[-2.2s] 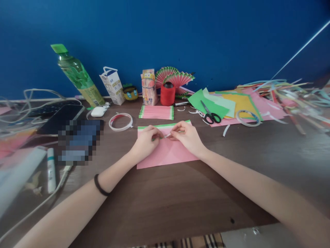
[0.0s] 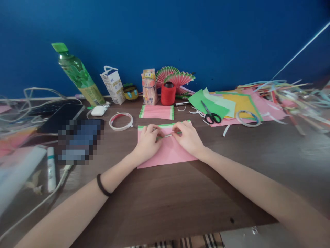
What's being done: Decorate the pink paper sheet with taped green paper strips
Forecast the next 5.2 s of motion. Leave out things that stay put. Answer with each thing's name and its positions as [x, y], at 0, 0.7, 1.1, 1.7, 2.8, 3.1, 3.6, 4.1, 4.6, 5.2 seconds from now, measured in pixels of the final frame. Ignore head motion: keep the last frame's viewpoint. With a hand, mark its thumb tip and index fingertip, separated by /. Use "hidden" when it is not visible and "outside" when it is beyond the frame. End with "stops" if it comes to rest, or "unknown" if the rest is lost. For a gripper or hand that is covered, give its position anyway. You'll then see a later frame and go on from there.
green paper strip: [164, 136] [165, 137] [165, 136] [167, 134] [129, 135] stops
white tape roll with red core: [121, 122] [121, 122] [121, 122] [121, 122] [125, 120] [122, 117] [151, 117] [160, 126] [163, 132] [165, 135]
left hand: [157, 140]/[163, 139] [157, 140]/[163, 139] [157, 140]/[163, 139] [161, 141]/[170, 137] [132, 127]/[131, 121] [129, 120]/[128, 121] [148, 114]/[152, 112] [161, 130]/[164, 122] [161, 135]/[170, 126] [163, 135]/[172, 131]
right hand: [174, 133]/[174, 134] [175, 132]/[173, 133] [175, 132]/[174, 133] [171, 134]/[173, 131] [171, 137]/[162, 137] [174, 134]/[166, 132] [179, 129]/[172, 126] [175, 133]/[164, 123] [170, 128]/[176, 128] [172, 132]/[176, 122]

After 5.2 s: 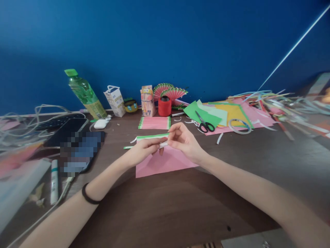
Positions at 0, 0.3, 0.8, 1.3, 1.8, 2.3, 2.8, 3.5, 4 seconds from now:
green paper strip: [129, 147] [129, 147] [129, 147] [129, 147] [129, 147] [129, 147] [139, 152] [136, 160] [136, 160]
white tape roll with red core: [161, 145] [162, 145] [164, 145] [165, 149] [130, 125] [120, 133] stops
short piece of white tape: hidden hidden hidden hidden [167, 135] [169, 139] [170, 143] stops
left hand: [160, 145]/[169, 141] [160, 144]/[169, 140] [162, 144]/[169, 140] [163, 144]/[169, 143] [131, 124]/[135, 123] [140, 133]/[144, 132] [164, 155]/[166, 145] [158, 152]/[165, 141] [158, 152]/[169, 143]
right hand: [168, 143]/[172, 133] [169, 142]/[173, 133] [172, 141]/[176, 133] [172, 139]/[178, 130] [175, 130]/[175, 127] [171, 136]/[174, 135] [172, 141]/[176, 138] [173, 141]/[175, 139] [173, 142]/[175, 140]

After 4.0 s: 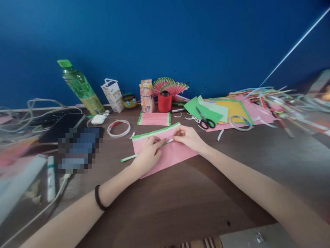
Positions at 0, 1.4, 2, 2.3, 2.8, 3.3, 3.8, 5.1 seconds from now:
green paper strip: [135, 156] [135, 156] [134, 157] [134, 156] [134, 156] [134, 156] [134, 157] [160, 134]
left hand: [157, 149]/[168, 140] [159, 149]/[169, 143] [159, 150]/[170, 145] [160, 149]/[169, 144] [160, 150]/[170, 144] [161, 151]/[169, 144] [160, 149]/[169, 143] [159, 137]/[159, 142]
right hand: [172, 139]/[174, 137] [174, 138]/[173, 138] [173, 139]/[173, 139] [174, 137]/[175, 137] [173, 138]/[176, 137] [176, 134]/[175, 135] [170, 142]/[171, 140] [173, 126]/[172, 134]

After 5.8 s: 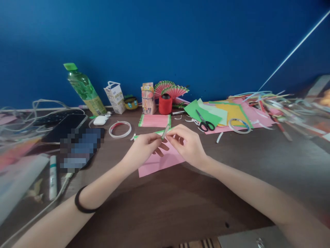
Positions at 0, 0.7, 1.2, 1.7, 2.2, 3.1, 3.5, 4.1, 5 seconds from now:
green paper strip: [164, 134] [164, 141] [165, 141] [164, 141] [165, 141] [165, 136] [132, 171] [166, 137] [160, 132]
left hand: [162, 141]/[167, 144] [162, 145]/[167, 150] [164, 144]/[167, 152] [163, 143]/[167, 151] [164, 143]/[167, 150] [162, 141]/[164, 147] [157, 136]/[162, 140] [163, 141]/[168, 144] [158, 139]/[163, 142]
right hand: [170, 137]/[168, 140] [167, 140]/[165, 143] [167, 141]/[165, 145] [168, 140]/[166, 145] [167, 140]/[165, 143] [176, 129]/[174, 131] [203, 113]/[201, 117] [172, 133]/[166, 134] [189, 114]/[189, 114]

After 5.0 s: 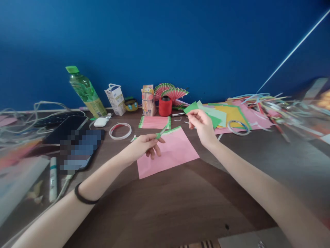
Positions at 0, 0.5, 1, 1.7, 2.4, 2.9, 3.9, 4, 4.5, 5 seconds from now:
green paper strip: [160, 134] [164, 139] [166, 141] [167, 141] [156, 146] [166, 139] [173, 148] [169, 150] [170, 156] [166, 144]
left hand: [158, 140]/[163, 143] [166, 146]/[172, 142] [164, 144]/[168, 150] [164, 143]/[168, 151] [155, 137]/[161, 139] [161, 144]/[169, 137] [162, 148]/[160, 154] [160, 150]/[162, 156] [166, 154]/[164, 162] [159, 139]/[161, 141]
right hand: [188, 116]/[188, 116] [170, 137]/[166, 137] [170, 141]/[166, 145] [173, 141]/[169, 144] [206, 115]/[204, 117] [191, 118]/[185, 119] [178, 143]/[174, 149] [174, 151]/[171, 156] [174, 158]/[168, 164] [172, 147]/[165, 150]

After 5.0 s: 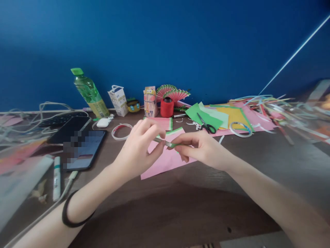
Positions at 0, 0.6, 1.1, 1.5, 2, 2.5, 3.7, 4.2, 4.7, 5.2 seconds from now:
green paper strip: [169, 145] [172, 151] [171, 146] [170, 146] [170, 145] [171, 145] [197, 105] [194, 107] [171, 139] [163, 150]
left hand: [162, 140]/[163, 142] [169, 149]/[170, 154] [166, 146]/[165, 148] [164, 144]/[165, 148] [165, 145]/[165, 147] [165, 144]/[165, 147] [188, 122]/[189, 125] [183, 124]/[189, 124] [171, 137]/[172, 148] [154, 154]/[153, 158]
right hand: [175, 148]/[168, 151] [177, 153]/[172, 159] [176, 150]/[170, 157] [175, 148]/[165, 152] [175, 148]/[166, 152] [175, 148]/[166, 151] [201, 109]/[195, 111] [200, 110]/[192, 112] [180, 141]/[170, 143] [182, 145]/[179, 148]

